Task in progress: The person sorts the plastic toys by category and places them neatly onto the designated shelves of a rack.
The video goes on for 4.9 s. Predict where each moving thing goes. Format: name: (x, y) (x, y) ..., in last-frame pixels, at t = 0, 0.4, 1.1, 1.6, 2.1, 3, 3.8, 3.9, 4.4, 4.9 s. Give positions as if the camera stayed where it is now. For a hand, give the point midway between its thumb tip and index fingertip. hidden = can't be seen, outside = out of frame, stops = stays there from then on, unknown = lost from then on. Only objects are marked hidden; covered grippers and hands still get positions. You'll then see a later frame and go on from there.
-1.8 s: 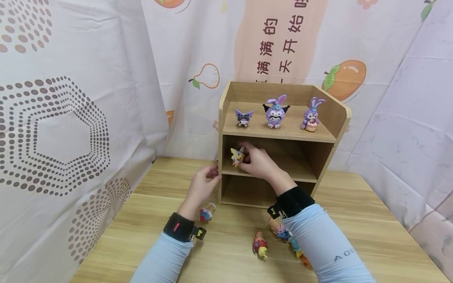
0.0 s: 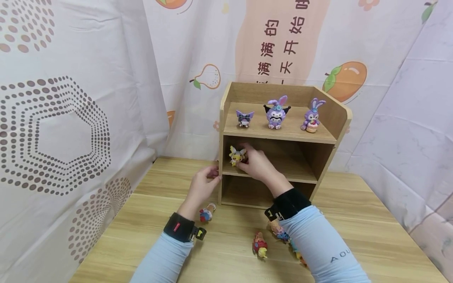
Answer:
right hand: (242, 154) (246, 153) (262, 164) (275, 176) (288, 186) (300, 208) (310, 217) (310, 220) (309, 227) (305, 235)

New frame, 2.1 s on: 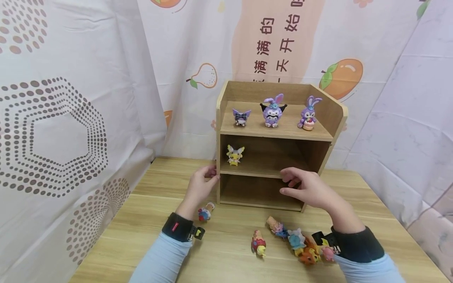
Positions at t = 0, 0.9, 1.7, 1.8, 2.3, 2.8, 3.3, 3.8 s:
right hand: (286, 184) (298, 205) (308, 215) (308, 217) (307, 224) (303, 232) (302, 239) (302, 239)

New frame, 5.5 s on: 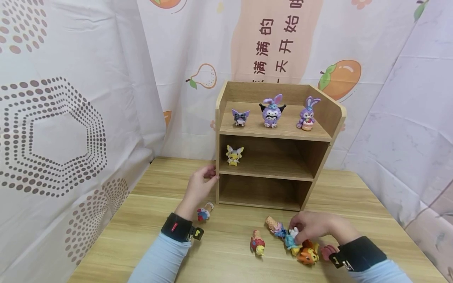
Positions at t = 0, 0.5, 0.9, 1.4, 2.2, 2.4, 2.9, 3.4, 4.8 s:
Pikachu figure in blue and white costume: (292, 240) (293, 238) (293, 233) (292, 224) (294, 207) (295, 204) (298, 203) (296, 201) (288, 174)
right hand: (299, 240) (299, 238) (298, 233) (298, 224) (298, 207) (299, 204) (303, 202) (301, 199) (292, 172)

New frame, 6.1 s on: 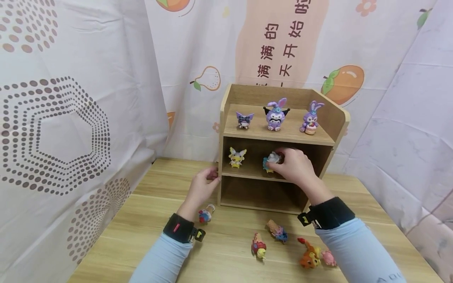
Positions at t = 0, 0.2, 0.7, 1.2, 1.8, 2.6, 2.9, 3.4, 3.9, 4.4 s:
right hand: (276, 159) (273, 158) (269, 157) (266, 158) (265, 158) (269, 160) stops

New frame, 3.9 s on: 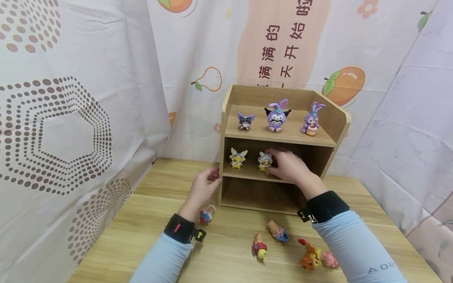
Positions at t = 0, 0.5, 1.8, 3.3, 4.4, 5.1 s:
right hand: (270, 161) (269, 161) (280, 163) (302, 195) (312, 229) (313, 256)

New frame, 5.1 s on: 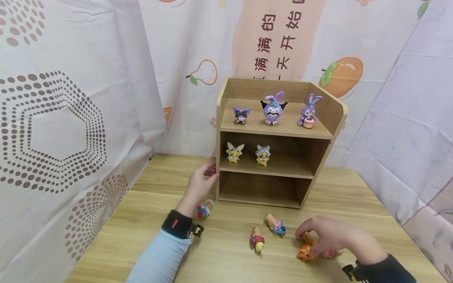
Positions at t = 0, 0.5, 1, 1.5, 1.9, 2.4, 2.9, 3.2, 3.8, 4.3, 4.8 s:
Pikachu figure in orange dragon costume: (306, 250) (307, 250) (307, 250) (304, 246) (302, 238) (301, 230) (300, 221) (298, 217) (300, 205) (303, 195) (304, 189)
right hand: (309, 248) (311, 255) (312, 258) (308, 254) (306, 244) (304, 237) (303, 227) (302, 222) (304, 208) (308, 199) (310, 192)

